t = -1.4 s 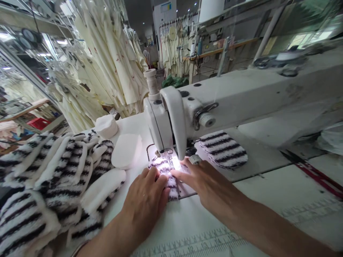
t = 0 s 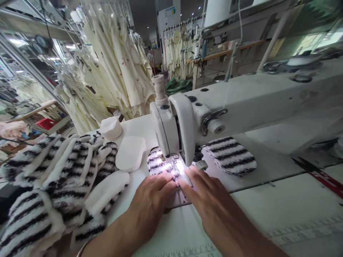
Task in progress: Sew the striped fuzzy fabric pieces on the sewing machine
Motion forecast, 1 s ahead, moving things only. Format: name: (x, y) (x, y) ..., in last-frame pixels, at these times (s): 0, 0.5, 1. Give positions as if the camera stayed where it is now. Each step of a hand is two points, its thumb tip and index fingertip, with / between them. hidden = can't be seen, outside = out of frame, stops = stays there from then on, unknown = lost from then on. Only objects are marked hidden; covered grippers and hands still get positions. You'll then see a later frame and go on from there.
black and white striped fuzzy fabric piece: (160, 164) (155, 153) (154, 155)
left hand: (172, 193)/(178, 185) (163, 171)/(167, 171) (164, 189)/(166, 179)
right hand: (200, 194)/(178, 181) (202, 201)/(177, 183) (210, 219)/(181, 195)

